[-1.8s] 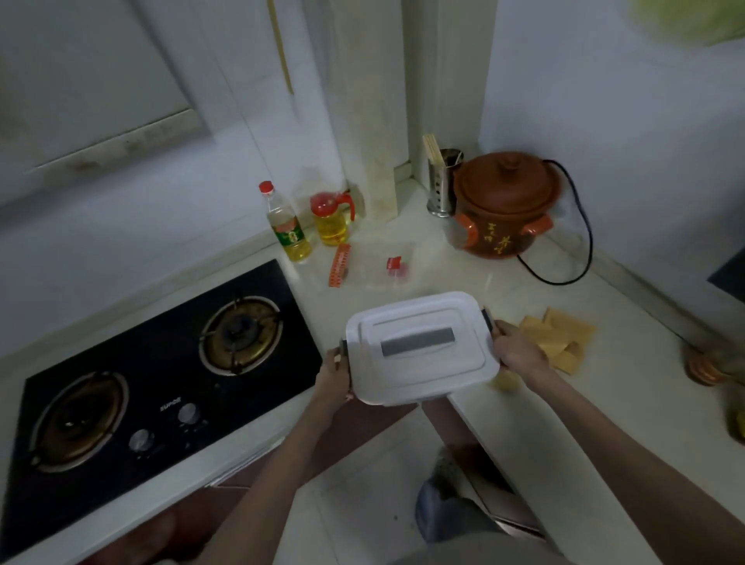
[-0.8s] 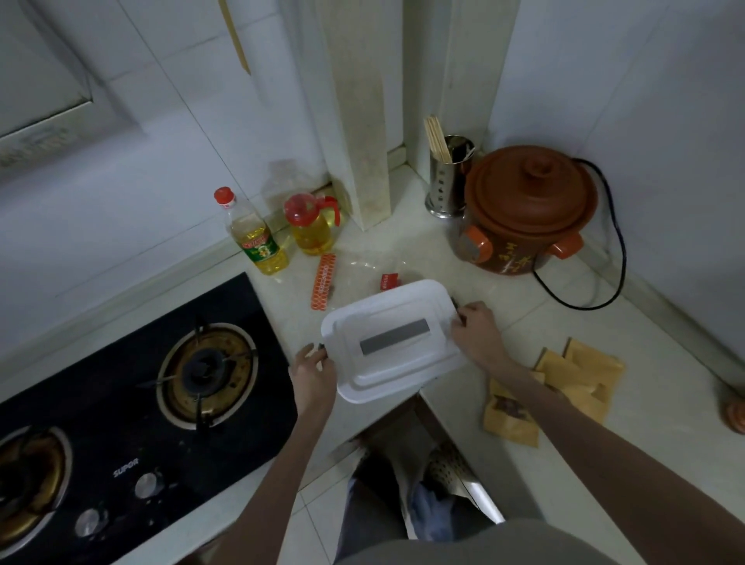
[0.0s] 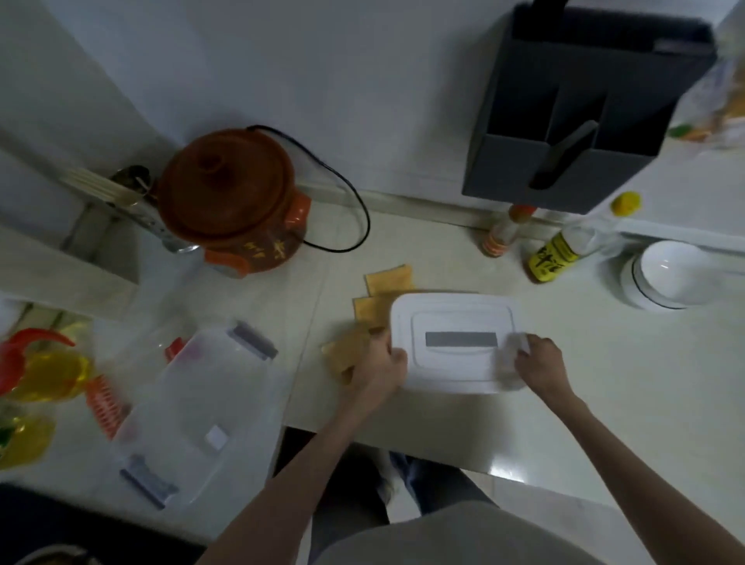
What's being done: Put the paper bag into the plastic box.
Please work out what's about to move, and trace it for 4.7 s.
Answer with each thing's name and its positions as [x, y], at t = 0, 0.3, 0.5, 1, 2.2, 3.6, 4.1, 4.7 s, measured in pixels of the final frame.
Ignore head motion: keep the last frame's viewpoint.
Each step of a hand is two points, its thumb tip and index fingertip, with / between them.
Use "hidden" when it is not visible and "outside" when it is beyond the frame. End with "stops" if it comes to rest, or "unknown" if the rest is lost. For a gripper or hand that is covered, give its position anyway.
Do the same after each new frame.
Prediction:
white box lid with gray handle: [459, 341] [490, 365] [483, 366] [461, 380] stops
brown paper bag with window: [346, 353] [346, 353] [346, 353] [346, 353] [154, 421] [208, 417] [209, 422] [196, 440]
brown paper bag with window: [372, 312] [372, 312] [372, 312] [383, 325] [206, 353] [241, 372] stops
brown paper bag with window: [391, 282] [391, 282] [391, 282] [391, 282] [391, 282] [396, 297] [311, 276] [225, 396]
left hand: [400, 351]/[406, 335] [440, 390]/[437, 382] [410, 371]/[420, 366] [336, 370]/[316, 361] [133, 442]/[89, 437] [217, 440]/[209, 424] [228, 450]/[217, 432] [207, 468]/[201, 439]
right hand: [524, 358]/[524, 350] [549, 377]/[551, 369] [521, 357]/[517, 333] [388, 331]/[404, 307] [184, 384]/[192, 332] [385, 307]/[414, 285] [296, 291]/[307, 261] [230, 375]/[219, 360]

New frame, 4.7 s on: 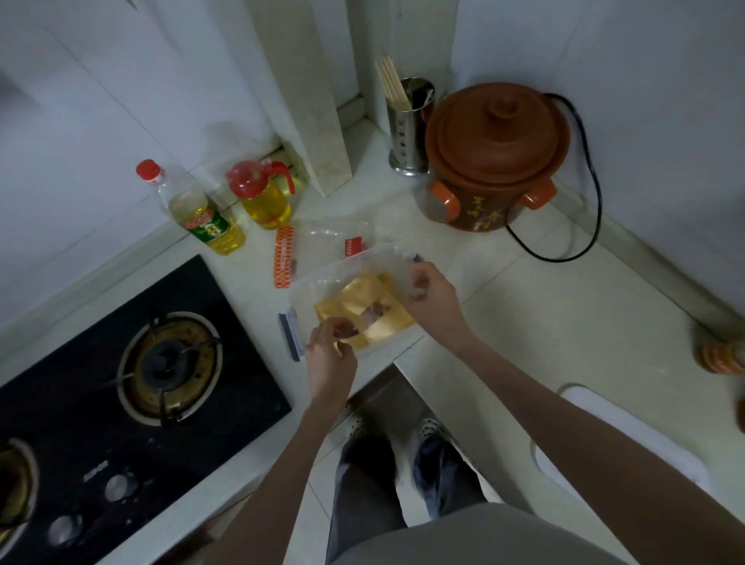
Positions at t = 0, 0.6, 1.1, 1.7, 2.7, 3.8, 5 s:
clear plastic box with gray latches: [355, 305] [355, 305] [355, 305] [355, 305] [355, 305] [355, 305] [360, 320]
white box lid with gray handle: [623, 448] [627, 464] [631, 462] [530, 328] [352, 316] stops
left hand: [340, 350]/[352, 326] [516, 399]/[534, 385] [553, 420]/[560, 425] [450, 328]/[448, 337] [302, 336]/[302, 350] [308, 334]/[301, 339] [306, 331]/[303, 342]
right hand: [404, 294]/[405, 277] [686, 484]/[695, 470] [681, 525]/[675, 522] [594, 335]/[598, 324] [418, 289]/[426, 280] [418, 302]/[429, 294] [421, 293]/[433, 294]

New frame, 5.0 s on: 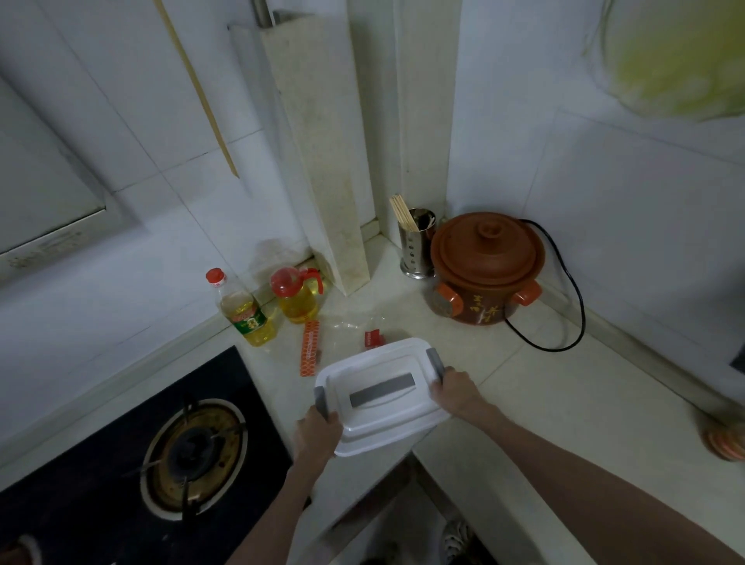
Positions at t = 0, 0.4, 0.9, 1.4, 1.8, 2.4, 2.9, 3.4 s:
clear plastic box with gray latches: [382, 402] [420, 389] [587, 514] outside hidden hidden outside outside
white box lid with gray handle: [382, 393] [421, 376] [607, 494] outside hidden hidden outside outside
left hand: [333, 413]/[329, 424] [366, 378]/[366, 387] [520, 431]/[523, 431] outside outside unknown
right hand: [436, 377]/[446, 378] [480, 387]/[490, 395] outside outside unknown

